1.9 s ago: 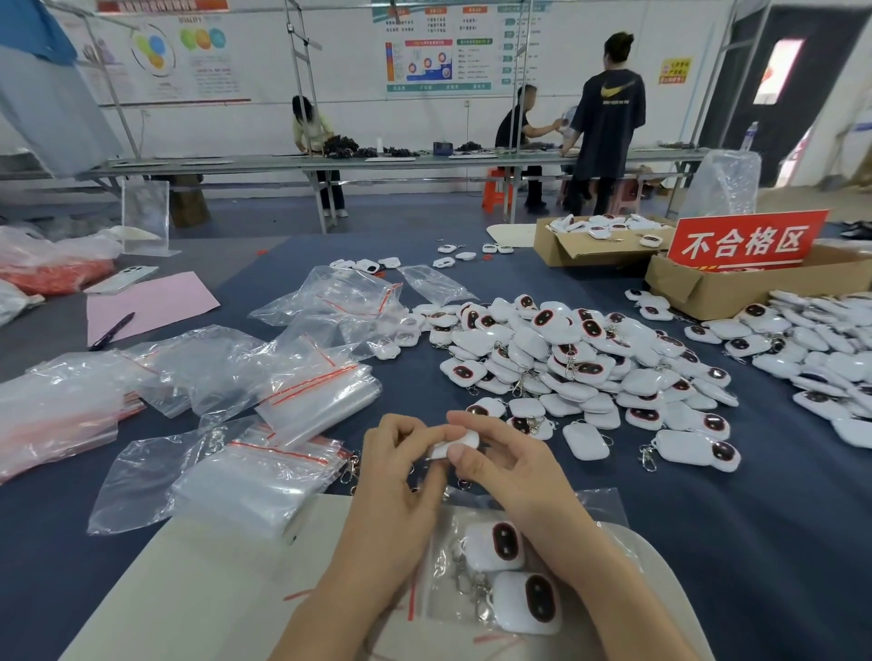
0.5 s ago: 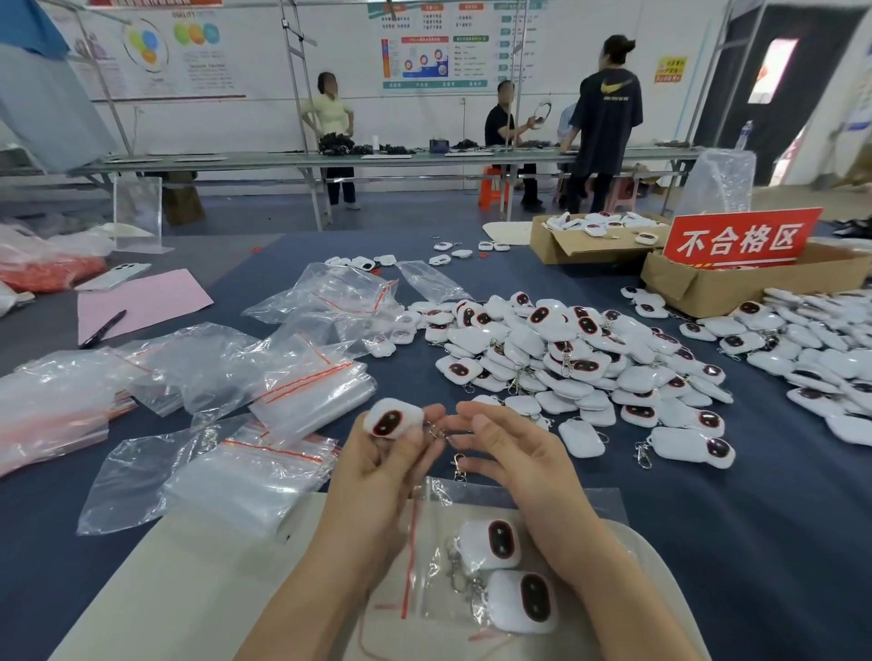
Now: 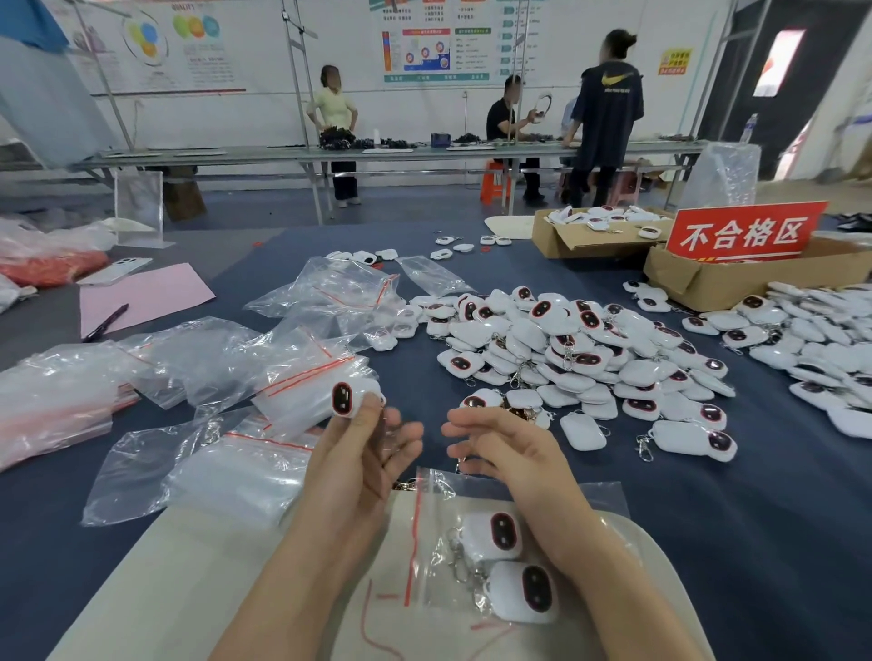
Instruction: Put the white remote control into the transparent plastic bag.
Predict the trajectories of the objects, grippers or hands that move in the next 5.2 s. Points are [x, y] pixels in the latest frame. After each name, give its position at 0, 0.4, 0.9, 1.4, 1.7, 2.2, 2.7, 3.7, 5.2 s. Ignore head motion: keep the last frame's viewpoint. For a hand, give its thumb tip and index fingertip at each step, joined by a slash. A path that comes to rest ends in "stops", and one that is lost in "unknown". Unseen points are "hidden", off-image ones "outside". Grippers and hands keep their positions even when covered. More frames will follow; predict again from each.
white keychain remote control: [356, 397] [406, 412] [405, 493] [452, 495] [481, 496] stops
white keychain remote control: [481, 401] [481, 401] [481, 401] [481, 401] [481, 401] [488, 403] [478, 414] [459, 418] [460, 422]
transparent zip bag with red seal: [497, 548] [493, 561] [499, 555] [515, 560] [495, 544] stops
left hand: [373, 396]/[378, 406] [394, 427]/[396, 429] [387, 487]/[379, 522] [440, 525]/[452, 561] [390, 479]/[406, 503] [480, 400]/[473, 382] [470, 426]/[486, 389] [453, 419]/[460, 407] [449, 418]/[463, 405]
right hand: [472, 438]/[447, 417] [464, 478]/[400, 491] [464, 471]/[432, 490] [455, 474]/[430, 495] [488, 437]/[454, 423] [545, 408]/[547, 386] [511, 400]/[503, 380] [468, 422]/[464, 409] [467, 427]/[464, 416]

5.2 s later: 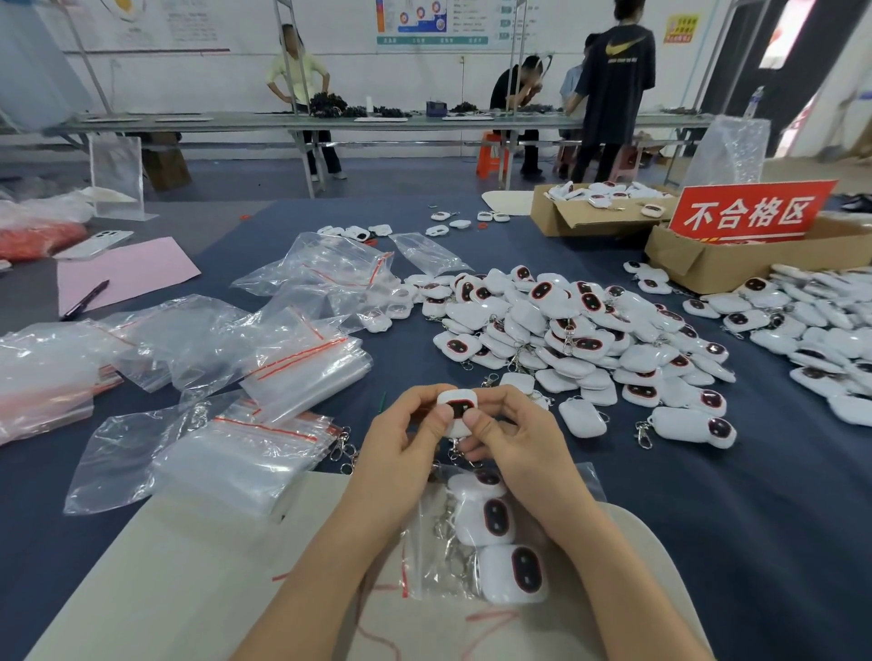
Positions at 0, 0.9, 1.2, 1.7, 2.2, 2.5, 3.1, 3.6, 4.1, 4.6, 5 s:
white keychain remote control: [458, 410] [460, 407] [459, 409] [459, 408] [446, 400] [449, 403] [451, 406] [446, 398] [450, 410] [460, 401] [387, 381]
left hand: [445, 405]/[460, 392] [459, 420]/[463, 384] [455, 423]/[461, 386] [458, 420]/[462, 384] [441, 414]/[436, 395] [440, 421]/[436, 404] [443, 422]/[437, 404] [450, 408]/[441, 391] [446, 418]/[471, 391] [458, 413]/[463, 388] [399, 392]/[409, 374]
right hand: [464, 413]/[461, 402] [468, 406]/[464, 400] [465, 408]/[461, 400] [466, 407]/[462, 397] [462, 411]/[462, 391] [464, 410]/[462, 393] [467, 413]/[466, 396] [461, 415]/[459, 395] [459, 418]/[459, 376] [467, 411]/[467, 367] [445, 429]/[440, 395]

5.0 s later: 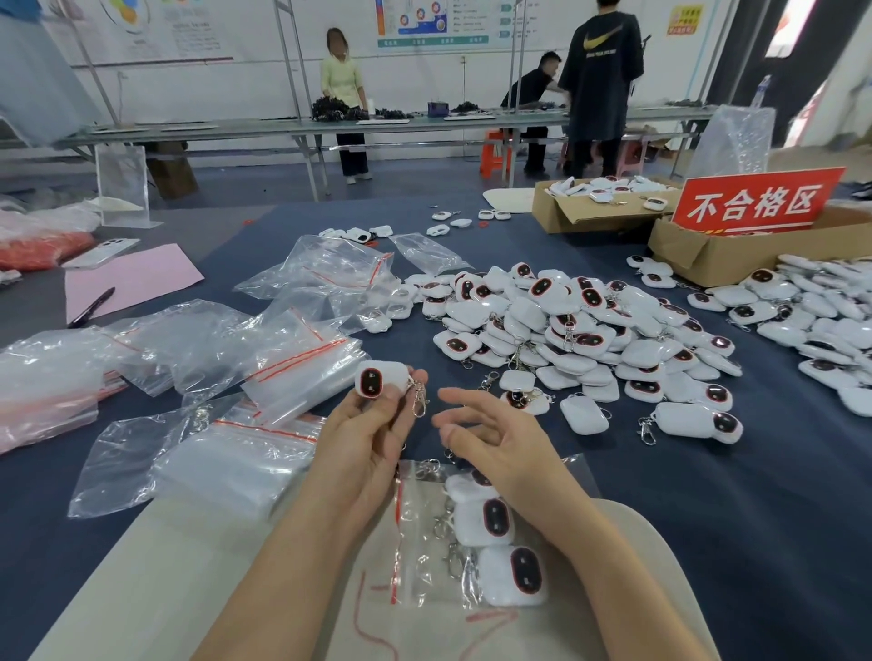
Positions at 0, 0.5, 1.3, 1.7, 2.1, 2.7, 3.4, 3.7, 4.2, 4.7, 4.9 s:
white keychain remote control: [383, 380] [404, 374] [461, 397] [469, 393] [466, 393] [342, 494] [454, 520] [486, 536] [490, 546] stops
transparent zip bag with red seal: [484, 537] [484, 537] [484, 537] [484, 537] [484, 537] [484, 537] [493, 539] [502, 541] [490, 538] stops
left hand: [397, 391]/[407, 373] [408, 385]/[414, 368] [427, 417]/[440, 367] [422, 405]/[428, 366] [438, 407]/[444, 375] [319, 483]/[330, 469] [411, 505]/[420, 520] [452, 513]/[438, 549] [417, 513]/[439, 542] [386, 404]/[397, 432] [444, 380]/[443, 363]
right hand: [443, 428]/[438, 393] [445, 424]/[441, 393] [467, 413]/[462, 377] [477, 400]/[462, 376] [475, 391]/[462, 377] [455, 407]/[431, 392] [465, 440]/[429, 432] [474, 436]/[441, 423] [480, 410]/[456, 398] [514, 351]/[495, 333] [529, 372]/[515, 349]

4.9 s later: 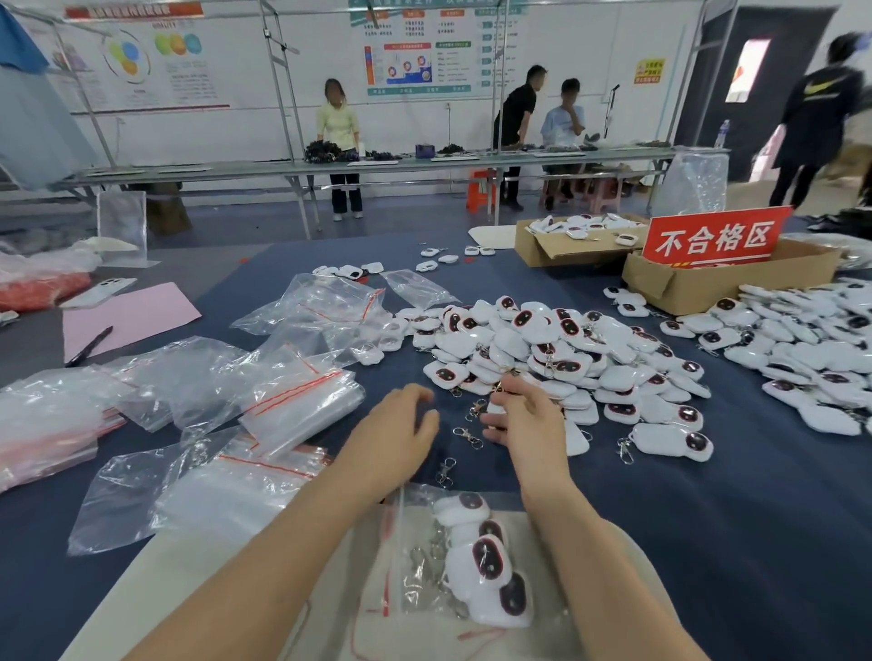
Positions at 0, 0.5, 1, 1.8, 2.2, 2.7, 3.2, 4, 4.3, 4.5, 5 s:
white keychain remote control: [446, 373] [440, 376] [433, 406] [443, 417] [430, 412] [436, 412] [440, 413] [442, 411] [440, 405] [441, 410] [426, 402]
left hand: [434, 409]/[433, 392] [449, 381]/[437, 369] [430, 408]/[431, 382] [433, 417]/[443, 395] [416, 415]/[434, 401] [425, 409]/[439, 393] [433, 408]/[444, 392] [444, 419]/[448, 388] [446, 413]/[443, 394] [444, 417]/[446, 402] [436, 412]/[435, 391]
right hand: [513, 398]/[499, 377] [508, 397]/[498, 377] [445, 409]/[437, 400] [452, 417]/[444, 417] [433, 415]/[429, 405] [443, 408]/[438, 397] [449, 407]/[443, 399] [454, 406]/[447, 397] [450, 408]/[443, 391] [433, 422]/[437, 390] [431, 427]/[434, 383]

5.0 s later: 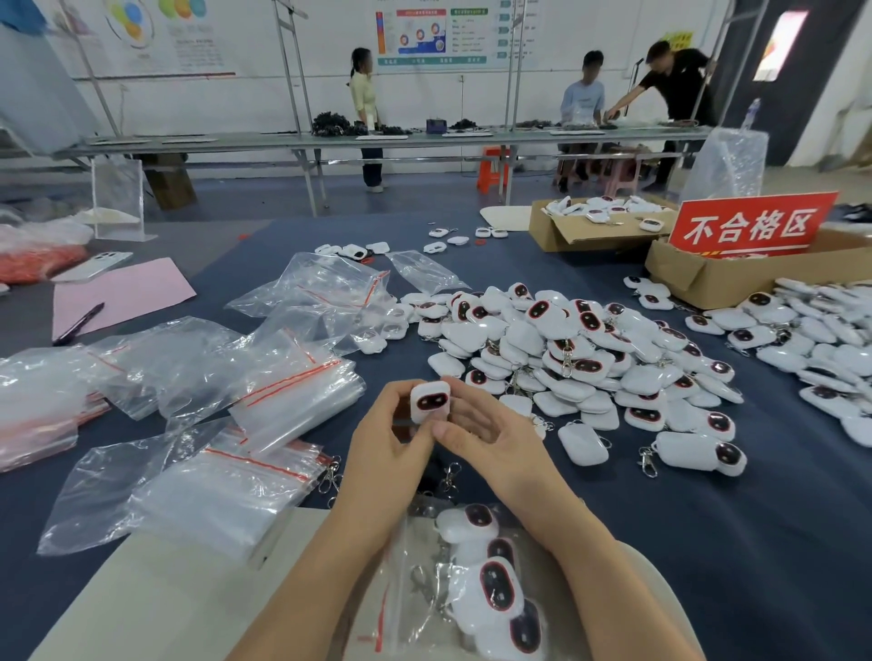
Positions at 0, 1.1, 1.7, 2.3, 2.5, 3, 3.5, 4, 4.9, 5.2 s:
white keychain remote control: [431, 401] [433, 405] [449, 413] [461, 404] [450, 406] [453, 408] [457, 396] [381, 392] [366, 540] [395, 547]
transparent zip bag with red seal: [477, 582] [477, 582] [477, 582] [477, 582] [477, 582] [477, 582] [477, 582] [477, 582] [493, 594] [493, 595]
left hand: [442, 412]/[441, 390] [439, 406]/[443, 399] [445, 414]/[455, 403] [444, 415]/[462, 388] [449, 408]/[452, 390] [445, 413]/[455, 400] [455, 414]/[445, 368] [362, 391]/[374, 375] [338, 520]/[345, 522] [374, 523]/[374, 532]
right hand: [435, 428]/[440, 380] [446, 407]/[438, 395] [455, 409]/[451, 412] [448, 408]/[450, 380] [456, 406]/[450, 398] [462, 408]/[456, 402] [473, 395]/[465, 368] [500, 355]/[479, 345] [415, 490]/[395, 514] [421, 486]/[398, 511]

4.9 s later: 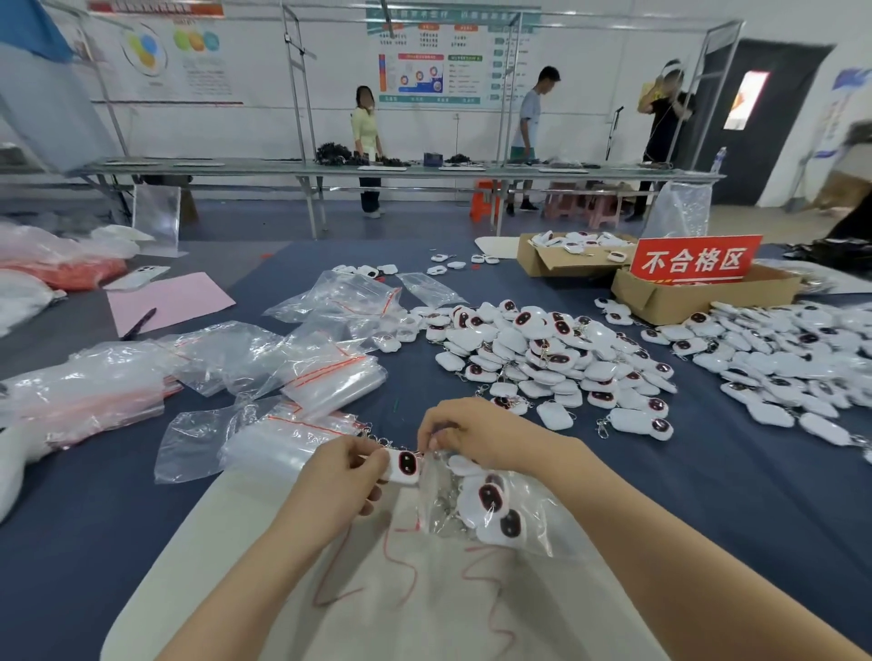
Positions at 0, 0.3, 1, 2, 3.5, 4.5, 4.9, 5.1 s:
white keychain remote control: [401, 466] [422, 469] [484, 470] stops
white keychain remote control: [510, 405] [510, 405] hidden [494, 386] [453, 385] stops
left hand: [380, 454]/[384, 456] [406, 454]/[407, 460] [388, 435]/[419, 435] [418, 383]/[427, 369] [448, 386]/[458, 377] [437, 385]/[450, 380] [437, 385]/[452, 379] [443, 384]/[450, 372]
right hand: [433, 439]/[420, 451] [437, 435]/[423, 446] [449, 408]/[431, 405] [497, 386]/[498, 381] [455, 386]/[448, 380] [459, 388]/[448, 396] [459, 387]/[449, 394] [461, 383]/[447, 378]

